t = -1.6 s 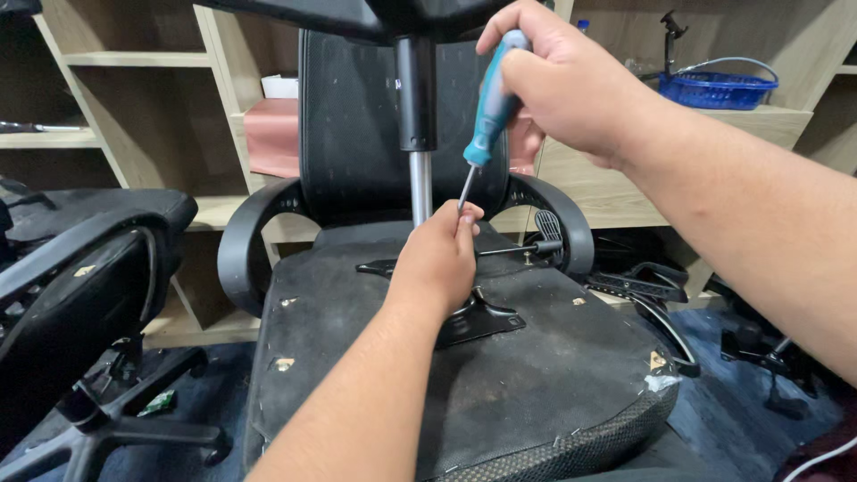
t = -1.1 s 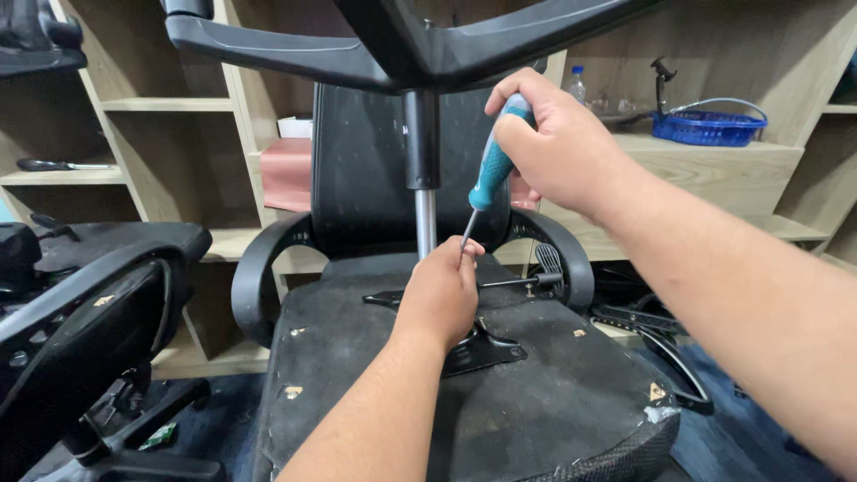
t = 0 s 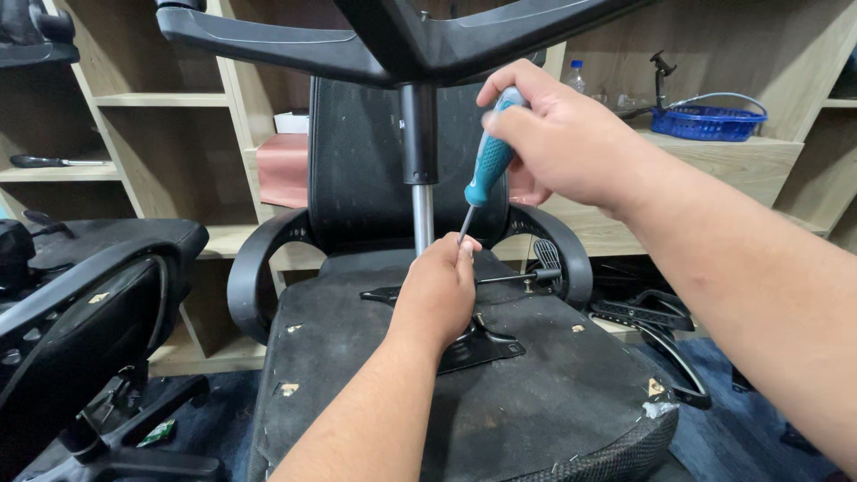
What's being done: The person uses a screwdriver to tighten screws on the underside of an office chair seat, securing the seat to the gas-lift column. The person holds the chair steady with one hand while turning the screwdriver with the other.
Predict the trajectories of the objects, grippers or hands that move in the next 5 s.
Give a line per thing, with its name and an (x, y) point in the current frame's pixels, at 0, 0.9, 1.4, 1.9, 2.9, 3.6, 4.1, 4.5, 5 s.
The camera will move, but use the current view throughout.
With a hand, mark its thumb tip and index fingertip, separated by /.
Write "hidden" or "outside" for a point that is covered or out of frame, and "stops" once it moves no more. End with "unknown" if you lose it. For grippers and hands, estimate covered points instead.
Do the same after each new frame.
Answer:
teal-handled screwdriver: (483, 179) (481, 181) (478, 185) (498, 192) (524, 205) stops
right hand: (498, 126)/(485, 111) (493, 142)/(475, 114) (481, 137)/(472, 121) (512, 127)/(509, 135) (551, 156)/(545, 165) (552, 171)/(546, 161) (556, 154)/(548, 166) (553, 159)/(544, 166) (552, 164)/(540, 151)

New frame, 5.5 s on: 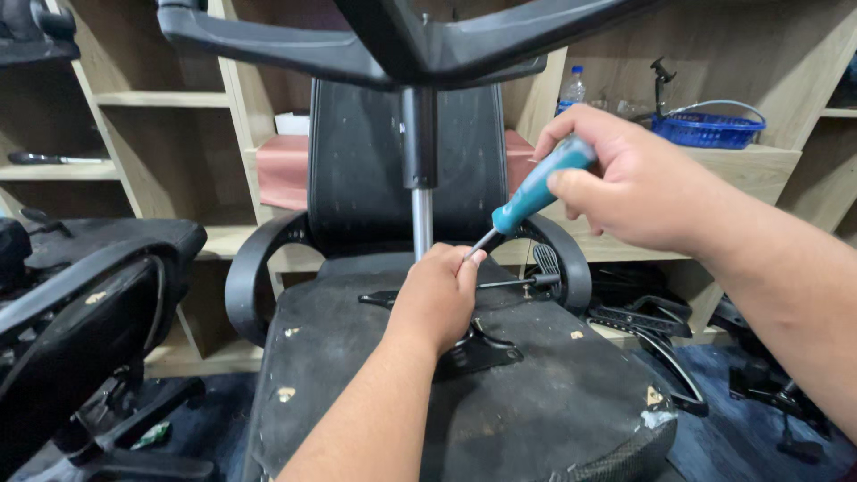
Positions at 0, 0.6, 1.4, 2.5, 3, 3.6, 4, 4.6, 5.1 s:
right hand: (551, 181)/(539, 161) (548, 160)/(543, 158) (558, 173)/(536, 146) (562, 156)/(555, 170) (545, 170)/(539, 175) (545, 194)/(520, 157) (549, 158)/(538, 178) (550, 168)/(524, 175) (550, 166)/(525, 145)

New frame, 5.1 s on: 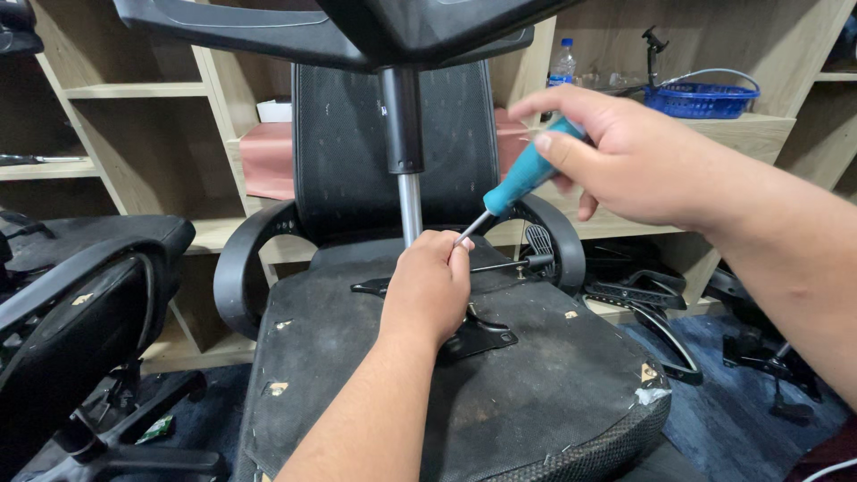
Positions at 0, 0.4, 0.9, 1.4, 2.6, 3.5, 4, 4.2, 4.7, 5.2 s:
right hand: (536, 143)/(511, 122) (545, 146)/(515, 131) (543, 151)/(526, 115) (542, 152)/(524, 130) (549, 166)/(527, 141) (546, 171)/(518, 146) (534, 149)/(529, 157) (544, 177)/(524, 140) (540, 177)/(514, 137) (529, 163)/(517, 144)

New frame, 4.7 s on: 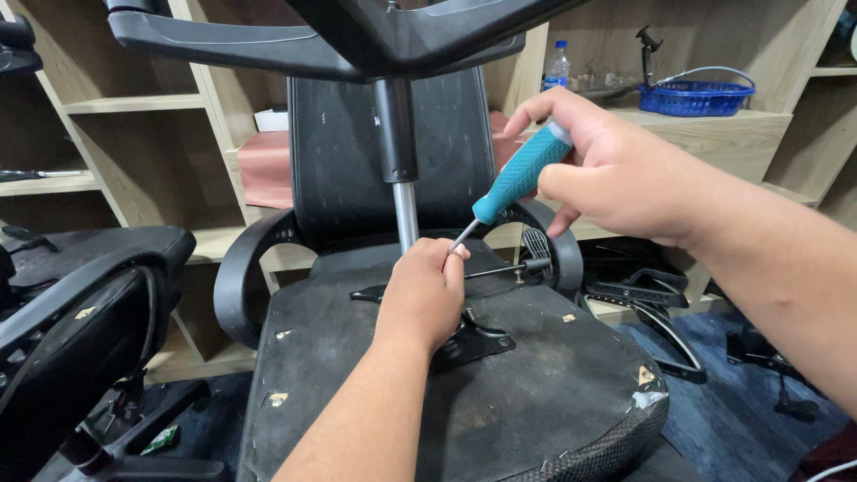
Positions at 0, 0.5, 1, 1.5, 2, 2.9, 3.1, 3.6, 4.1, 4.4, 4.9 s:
right hand: (533, 182)/(507, 143) (522, 168)/(510, 149) (524, 152)/(504, 150) (534, 152)/(530, 166) (534, 148)/(528, 165) (539, 150)/(526, 169) (538, 182)/(507, 153) (531, 179)/(495, 144) (527, 150)/(513, 156) (530, 165)/(502, 142) (526, 150)/(512, 163)

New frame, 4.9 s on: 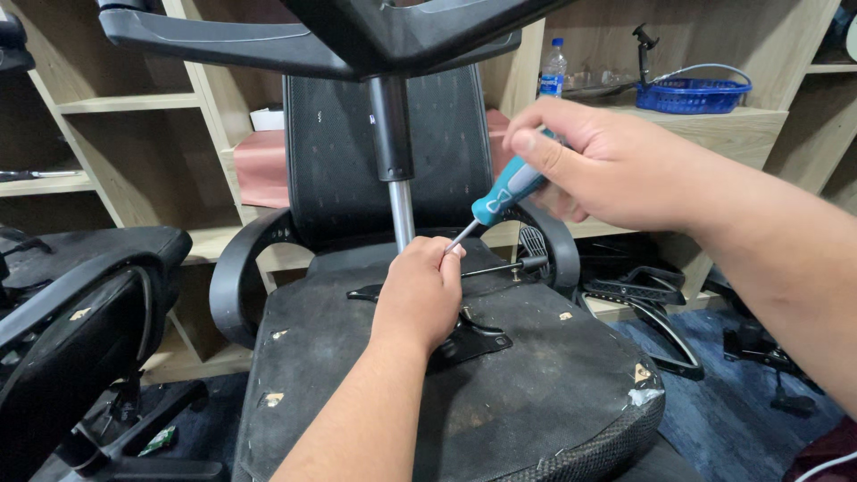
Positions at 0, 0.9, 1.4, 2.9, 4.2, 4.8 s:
right hand: (520, 149)/(506, 162) (519, 145)/(508, 166) (520, 163)/(522, 158) (512, 173)/(487, 147) (519, 141)/(516, 153) (514, 165)/(499, 136)

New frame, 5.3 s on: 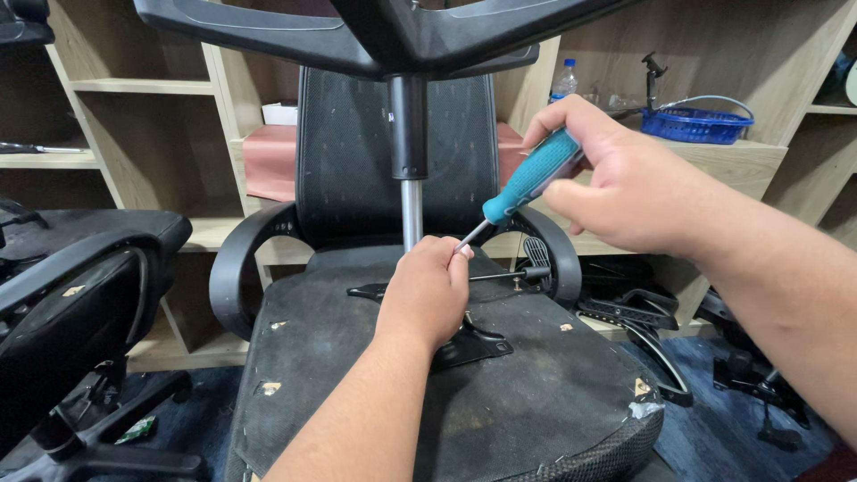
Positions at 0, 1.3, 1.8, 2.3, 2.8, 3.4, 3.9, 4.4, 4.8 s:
teal-handled screwdriver: (509, 199) (509, 199) (547, 171) (545, 228) (523, 263) stops
left hand: (463, 249)/(466, 254) (463, 247)/(466, 252) (474, 272)/(444, 234) (457, 314)/(415, 243) (443, 307)/(420, 242) (492, 320)/(495, 288) (503, 351)/(500, 292) (522, 352)/(501, 302) (520, 348)/(501, 302)
right hand: (537, 185)/(527, 148) (541, 160)/(540, 157) (597, 101)/(591, 99) (557, 169)/(563, 179) (545, 216)/(544, 222) (550, 222)/(543, 220) (545, 211)/(538, 220) (545, 214)/(538, 225) (547, 219)/(539, 214)

